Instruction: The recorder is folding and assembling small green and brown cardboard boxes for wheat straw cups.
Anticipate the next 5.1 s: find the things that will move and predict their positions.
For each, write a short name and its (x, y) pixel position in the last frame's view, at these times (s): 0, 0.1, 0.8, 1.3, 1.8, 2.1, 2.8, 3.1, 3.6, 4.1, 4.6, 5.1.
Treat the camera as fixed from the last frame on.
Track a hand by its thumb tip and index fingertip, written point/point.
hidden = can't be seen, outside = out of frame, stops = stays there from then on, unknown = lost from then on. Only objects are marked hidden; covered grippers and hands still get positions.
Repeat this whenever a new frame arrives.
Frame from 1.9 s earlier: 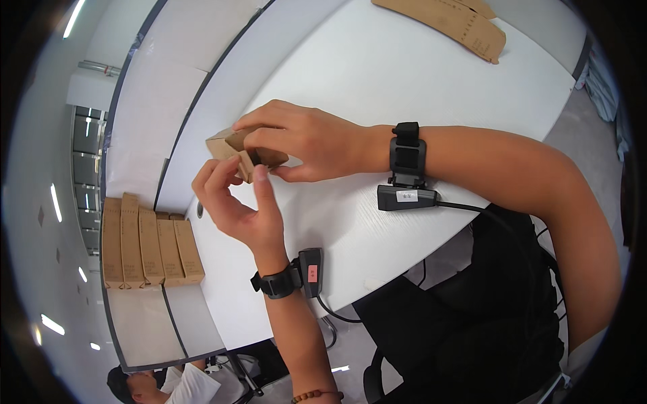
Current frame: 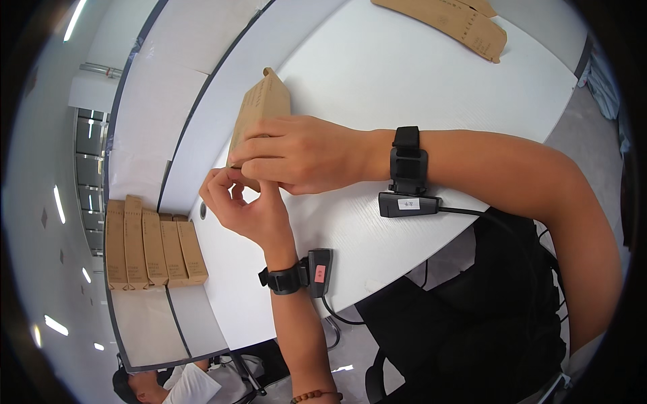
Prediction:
brown and green cardboard box: (260, 119) (259, 118) (262, 112) (260, 126) (228, 178) (131, 220) (101, 243) stops
brown and green cardboard box: (447, 17) (447, 17) (447, 17) (447, 17) (447, 17) (447, 17) (447, 17) (447, 17) (447, 17) (447, 17) (426, 4) (412, 33)
left hand: (259, 162)/(239, 168) (259, 162)/(237, 166) (249, 158)/(221, 135) (270, 160)/(235, 153) (232, 216)/(209, 216) (146, 259)/(127, 261) (92, 267)/(83, 279) outside unknown
right hand: (269, 171)/(250, 171) (269, 170)/(250, 170) (274, 165)/(251, 165) (300, 140)/(262, 121) (311, 124)/(282, 100) (308, 127)/(279, 106) (316, 124)/(292, 104) (310, 121)/(290, 99) (317, 111)/(299, 93) (328, 100)/(314, 85) (415, 32)/outside (448, 55)/(456, 17)

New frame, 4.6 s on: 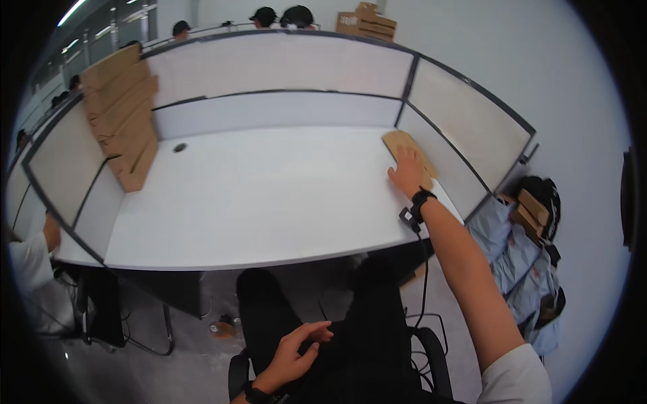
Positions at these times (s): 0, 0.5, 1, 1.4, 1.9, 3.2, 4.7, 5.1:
brown and green cardboard box: (409, 157) (391, 165) (379, 171) (383, 182) (389, 186) (380, 176) stops
left hand: (317, 343)/(328, 318) (313, 344)/(331, 329) (309, 347)/(318, 334) (306, 344)/(317, 333) (305, 350)/(317, 348) (298, 349)/(319, 338) stops
right hand: (391, 167)/(398, 145) (398, 187)/(417, 173) (385, 190)/(404, 179) (387, 186)/(402, 181) (389, 190)/(406, 181) (386, 190)/(402, 182) (382, 188)/(399, 175) (382, 187)/(399, 175)

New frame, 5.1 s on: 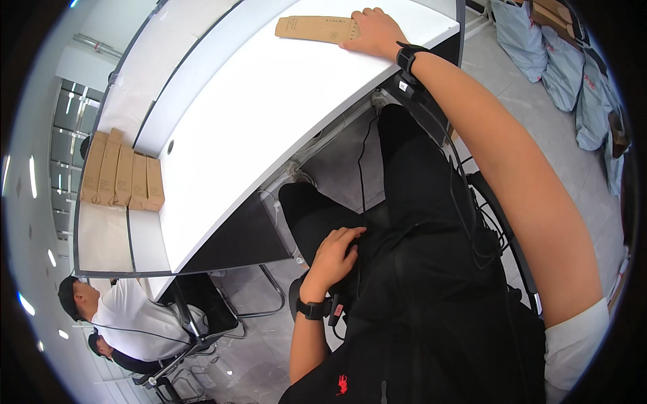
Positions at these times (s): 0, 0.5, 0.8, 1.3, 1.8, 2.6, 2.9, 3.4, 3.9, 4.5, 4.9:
brown and green cardboard box: (321, 29) (320, 25) (318, 22) (319, 34) (319, 32) (319, 41) stops
black cable: (362, 187) (362, 187) (362, 187) (362, 187) (362, 187) (362, 187) (362, 187) (351, 199) (333, 209) (290, 249) (275, 260)
left hand: (354, 246)/(364, 227) (354, 246)/(364, 227) (354, 246)/(365, 230) (354, 245)/(364, 227) (354, 245)/(363, 228) (354, 245)/(363, 228) (354, 246)/(365, 231) (356, 235)/(358, 227) (340, 250)/(335, 245) (252, 368)/(234, 373) outside
right hand: (345, 40)/(355, 18) (347, 35)/(354, 19) (345, 30)/(355, 20) (341, 34)/(354, 24) (341, 33)/(354, 24) (348, 18)/(352, 20) (347, 19)/(352, 23) (349, 24)/(357, 29) (350, 24)/(357, 29) (345, 18)/(350, 22) (350, 24)/(357, 30)

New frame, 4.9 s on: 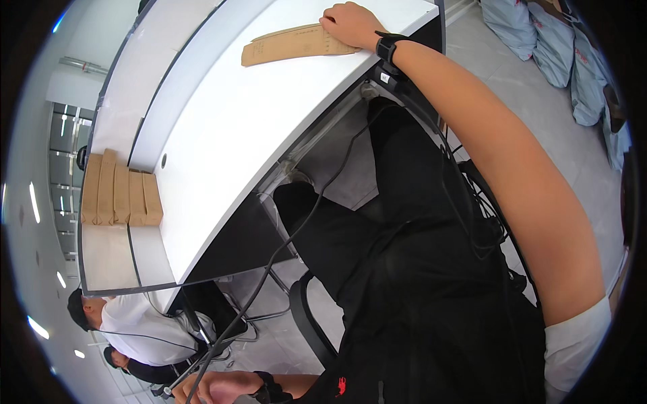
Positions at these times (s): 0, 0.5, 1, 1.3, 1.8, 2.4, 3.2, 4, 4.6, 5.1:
brown and green cardboard box: (298, 43) (298, 42) (291, 53) (279, 67) (235, 102) (243, 83) (174, 118) (217, 94) (217, 93) (217, 83)
black cable: (269, 267) (256, 265) hidden hidden hidden hidden hidden hidden hidden hidden
left hand: outside outside (285, 261)/(284, 239) (260, 169)/(254, 150) (229, 125)/(206, 110) (224, 133)/(200, 108) (192, 140)/(214, 128) (206, 112)/(203, 111) (227, 117)/(200, 100) (217, 119)/(211, 114)
right hand: (324, 19)/(333, 24) (325, 19)/(333, 22) (322, 30)/(328, 25) (309, 62)/(299, 34) (256, 96)/(244, 80) (233, 30)/(225, 55) (235, 120)/(205, 100) (226, 94)/(227, 97) (245, 114)/(218, 91) (245, 85)/(239, 81)

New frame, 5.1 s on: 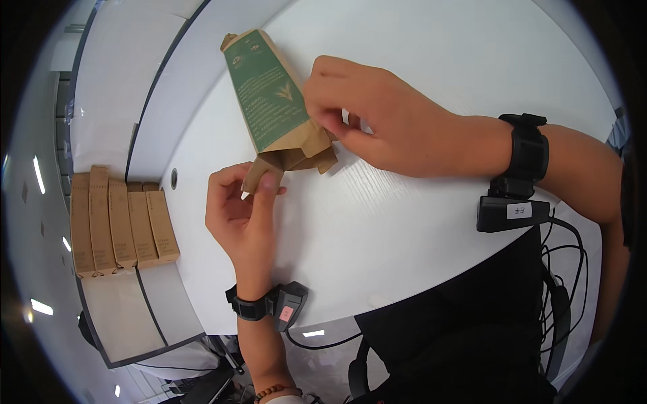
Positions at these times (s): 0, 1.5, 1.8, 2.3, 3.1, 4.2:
brown and green cardboard box: (271, 101) (276, 111) (266, 111) (269, 104) (264, 123) (272, 100)
left hand: (269, 173)/(256, 159) (278, 190)/(260, 188) (272, 181)/(250, 169) (265, 178)/(256, 162) (272, 192)/(223, 170) (272, 175)/(250, 188)
right hand: (338, 123)/(330, 117) (321, 156)/(324, 146) (331, 153)/(333, 144) (330, 159)/(339, 145) (322, 154)/(280, 112) (326, 171)/(314, 141)

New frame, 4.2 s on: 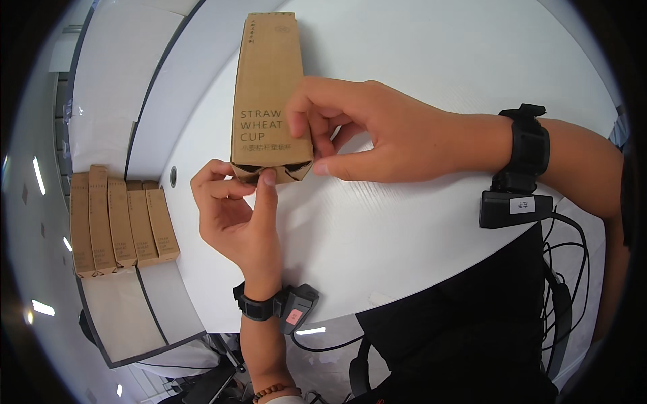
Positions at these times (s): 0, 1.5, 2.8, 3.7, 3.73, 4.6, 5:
brown and green cardboard box: (270, 96) (276, 88) (273, 96) (274, 92) (276, 92) (259, 99) (254, 100)
left hand: (270, 172)/(248, 185) (276, 171)/(249, 137) (275, 165)/(252, 141) (276, 171)/(246, 139) (277, 170)/(247, 139) (266, 168)/(220, 145) (239, 165)/(216, 148)
right hand: (325, 167)/(313, 137) (324, 143)/(287, 96) (327, 137)/(292, 114) (331, 140)/(290, 112) (332, 140)/(290, 112) (345, 154)/(292, 127) (343, 152)/(293, 126)

